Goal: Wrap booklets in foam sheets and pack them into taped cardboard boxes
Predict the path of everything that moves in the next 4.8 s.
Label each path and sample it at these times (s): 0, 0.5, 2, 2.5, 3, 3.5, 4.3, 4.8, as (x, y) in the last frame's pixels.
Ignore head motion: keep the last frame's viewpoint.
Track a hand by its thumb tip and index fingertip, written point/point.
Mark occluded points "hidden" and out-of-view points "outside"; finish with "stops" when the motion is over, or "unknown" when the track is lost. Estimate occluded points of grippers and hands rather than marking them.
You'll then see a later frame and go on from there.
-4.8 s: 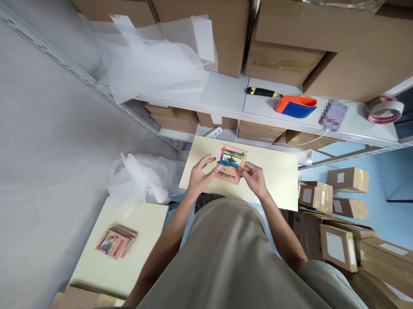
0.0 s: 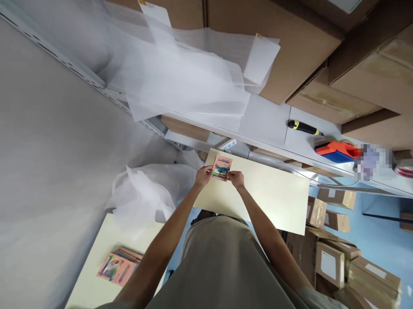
white foam sheet: hidden hidden (235, 171) (255, 194) stops
left hand: (213, 170)/(216, 169) (201, 137)/(203, 133) (248, 184)/(244, 167) (250, 198)/(244, 185) (249, 200)/(246, 187) (239, 199)/(240, 186) (213, 172)/(212, 168) (212, 170)/(212, 170)
right hand: (228, 174)/(226, 178) (225, 148)/(223, 148) (289, 189)/(285, 188) (292, 202)/(287, 199) (284, 201)/(286, 195) (270, 207)/(278, 197) (219, 185)/(225, 173) (217, 187)/(225, 174)

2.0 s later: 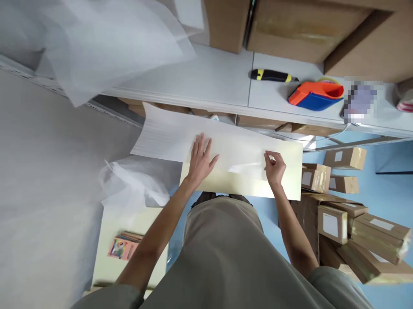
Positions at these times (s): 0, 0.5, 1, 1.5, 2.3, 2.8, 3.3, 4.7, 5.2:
pink booklet: (203, 146) (203, 146) (203, 146) (203, 146) (203, 146) (204, 147) (204, 148) (270, 171) (268, 171)
white foam sheet: (203, 144) (242, 168) (245, 167) (246, 168) (244, 169) (244, 169) (244, 169) (244, 169) (247, 169)
left hand: (219, 156)/(213, 139) (237, 173)/(230, 162) (237, 176)/(233, 163) (227, 176)/(226, 163) (193, 153)/(193, 149) (193, 151)/(194, 151) (197, 151)/(196, 148) (264, 173)/(265, 173) (262, 172)/(263, 173)
right hand: (266, 154)/(264, 154) (282, 170)/(278, 168) (274, 171)/(277, 164) (260, 179)/(268, 168) (202, 165)/(207, 152) (201, 167)/(208, 153) (201, 169)/(207, 153) (279, 173)/(276, 176) (284, 174)/(285, 175)

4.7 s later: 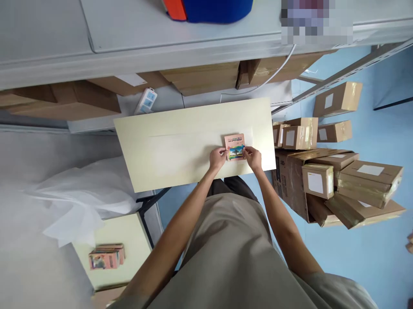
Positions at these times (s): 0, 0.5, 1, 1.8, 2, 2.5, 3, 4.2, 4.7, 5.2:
pink booklet: (235, 147) (233, 147) (230, 148) (227, 148) (226, 149) (223, 147) (214, 150) (212, 147) (211, 149) (192, 148)
white foam sheet: (200, 151) (204, 152) (199, 152) (198, 150) (199, 150) (194, 149) (188, 147) (196, 150) (195, 151) (182, 152)
left hand: (227, 151)/(229, 150) (225, 150)/(227, 151) (222, 151)/(224, 151) (221, 154)/(220, 152) (219, 154)/(222, 152) (229, 156)/(225, 153) (214, 157)/(218, 159) (204, 162)/(205, 153) (206, 162)/(207, 154) (184, 171)/(187, 163)
right hand: (242, 148)/(242, 151) (251, 147)/(255, 146) (239, 153)/(240, 156) (235, 144)/(237, 142) (234, 139)/(234, 142) (231, 141)/(226, 138) (219, 143)/(215, 134) (221, 151)/(222, 142) (216, 151)/(220, 149) (190, 159)/(190, 156)

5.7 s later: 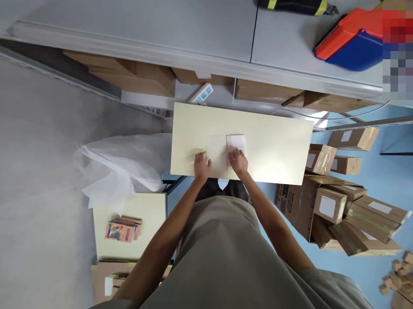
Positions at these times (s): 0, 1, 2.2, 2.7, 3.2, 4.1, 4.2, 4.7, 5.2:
pink booklet: (236, 147) (219, 145) (192, 128) stops
white foam sheet: (225, 148) (217, 145) (192, 127) (188, 125) (191, 126) stops
left hand: (209, 160)/(208, 152) (213, 155)/(212, 157) (182, 129)/(185, 126) (179, 134)/(181, 128) (194, 151)/(199, 141) (245, 153)/(248, 143) (247, 154)/(249, 144) (241, 167)/(241, 156) (215, 196)/(214, 183)
right hand: (230, 154)/(233, 152) (215, 157)/(218, 155) (201, 134)/(200, 130) (199, 137)/(199, 134) (226, 150)/(225, 149) (274, 159)/(268, 157) (276, 160)/(270, 157) (271, 163)/(264, 159) (241, 190)/(236, 180)

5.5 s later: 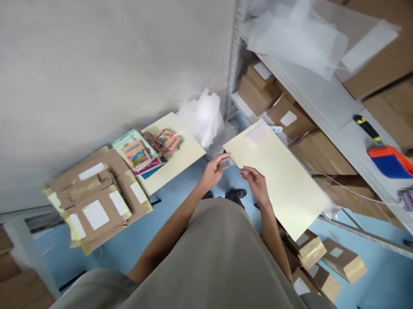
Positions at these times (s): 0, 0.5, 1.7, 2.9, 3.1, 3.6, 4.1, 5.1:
cardboard box with white labels: (96, 215) (96, 215) (96, 218) (62, 203) (132, 194) (246, 181) (281, 169) (299, 170)
left hand: (226, 165)/(231, 156) (138, 178)/(137, 167) (73, 234)/(72, 228) outside/(27, 203) (84, 198)/(97, 192) (246, 185)/(245, 185) (274, 177)/(285, 186) (291, 158)/(292, 152)
right hand: (244, 171)/(241, 167) (155, 169)/(162, 166) (116, 206)/(121, 203) (99, 210)/(117, 205) (166, 201)/(175, 196) (278, 205)/(282, 195) (295, 190)/(294, 195) (308, 188)/(307, 186)

